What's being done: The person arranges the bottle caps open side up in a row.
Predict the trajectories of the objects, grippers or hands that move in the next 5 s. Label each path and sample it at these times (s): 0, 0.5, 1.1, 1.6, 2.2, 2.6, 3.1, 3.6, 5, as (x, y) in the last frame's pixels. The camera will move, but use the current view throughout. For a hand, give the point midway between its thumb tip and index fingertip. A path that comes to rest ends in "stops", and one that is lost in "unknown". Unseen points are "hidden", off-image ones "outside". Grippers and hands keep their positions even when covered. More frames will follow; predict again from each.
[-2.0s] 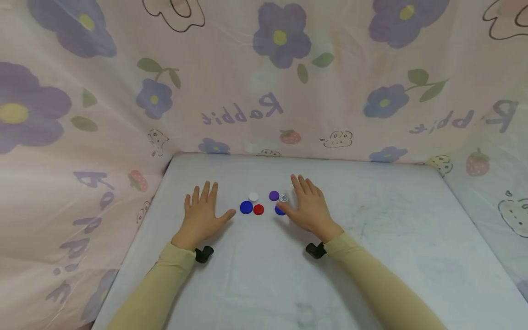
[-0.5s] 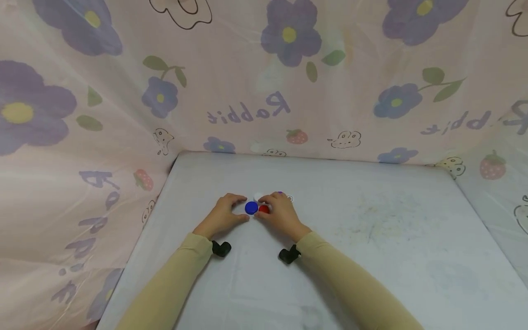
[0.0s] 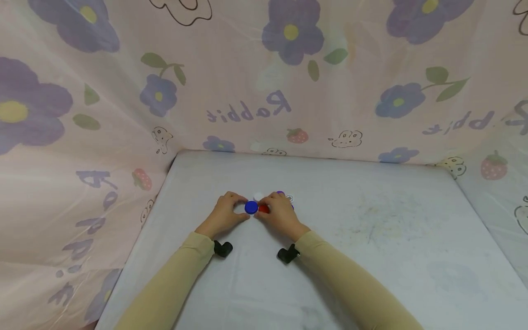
blue bottle cap: (252, 207) (251, 207) (255, 207) (257, 210) (262, 210) (271, 210) (271, 209) (264, 212) (261, 214)
left hand: (250, 210) (251, 209) (254, 209) (256, 212) (259, 211) (268, 211) (267, 210) (261, 211) (259, 215)
right hand: (259, 211) (257, 210) (261, 209) (263, 211) (267, 211) (277, 210) (278, 212) (272, 213) (267, 216)

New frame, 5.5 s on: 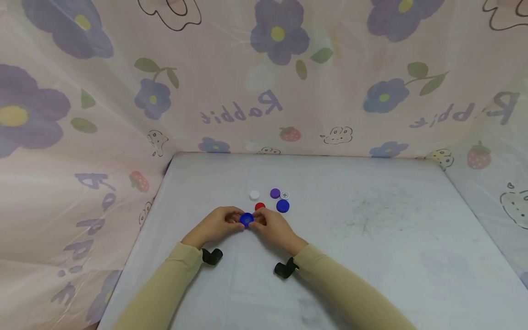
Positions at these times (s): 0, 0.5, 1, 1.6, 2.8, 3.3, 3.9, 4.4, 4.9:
left hand: (246, 223) (246, 222) (245, 222) (252, 214) (261, 211) (261, 206) (259, 210) stops
right hand: (253, 222) (254, 223) (256, 223) (267, 219) (265, 212) stops

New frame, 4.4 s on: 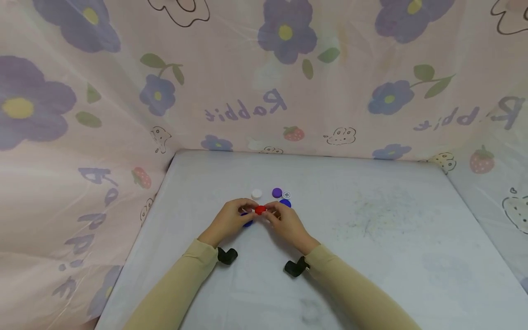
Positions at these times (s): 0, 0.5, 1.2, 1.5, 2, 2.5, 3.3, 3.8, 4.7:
red bottle cap: (260, 210) (261, 209) (263, 210) (263, 210) (262, 209) (261, 210) (259, 217) (257, 222) (257, 223)
left hand: (260, 212) (261, 210) (262, 211) (262, 210) (260, 208) (260, 212) (259, 221) (256, 226) (257, 225)
right hand: (265, 212) (267, 212) (269, 212) (270, 211) (268, 211) (266, 212) (262, 221) stops

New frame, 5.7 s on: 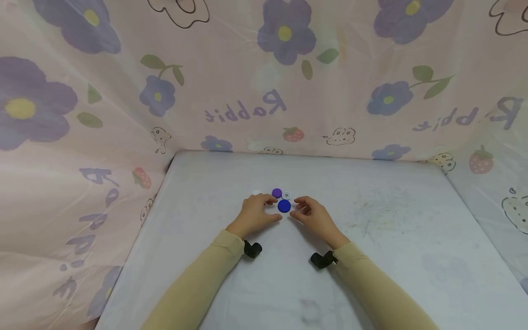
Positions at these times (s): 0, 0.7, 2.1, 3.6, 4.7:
left hand: (282, 210) (282, 209) (283, 206) (272, 204) (271, 204)
right hand: (295, 208) (292, 209) (290, 209) (284, 207) (283, 207)

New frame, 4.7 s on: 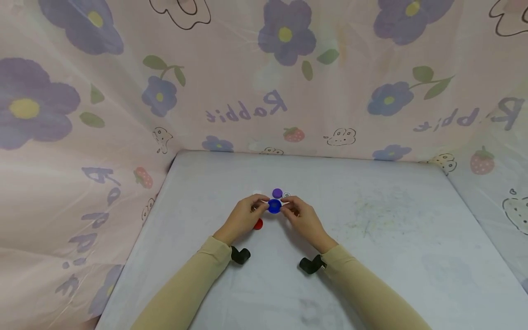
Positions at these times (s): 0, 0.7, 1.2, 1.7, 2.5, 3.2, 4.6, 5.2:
blue bottle cap: (275, 206) (272, 207) (270, 214) (269, 221) stops
left hand: (272, 204) (270, 207) (269, 216) (267, 225) (266, 227) (268, 226) (257, 198) (256, 200)
right hand: (283, 207) (278, 210) (274, 218) (274, 224) (274, 226) (273, 227) (263, 199) (261, 202)

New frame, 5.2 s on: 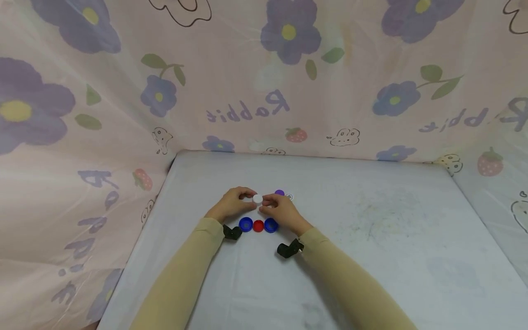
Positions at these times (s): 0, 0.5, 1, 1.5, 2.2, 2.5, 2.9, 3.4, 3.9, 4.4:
plain white bottle cap: (257, 198) (262, 200) (274, 211) (274, 213) (273, 211) (274, 209) (273, 209) (274, 210) stops
left hand: (258, 201) (264, 202) (274, 212) (274, 213) (272, 211) (273, 212) (272, 212) (273, 208) (273, 209) (277, 212)
right hand: (263, 204) (267, 203) (280, 214) (279, 216) (278, 214) stops

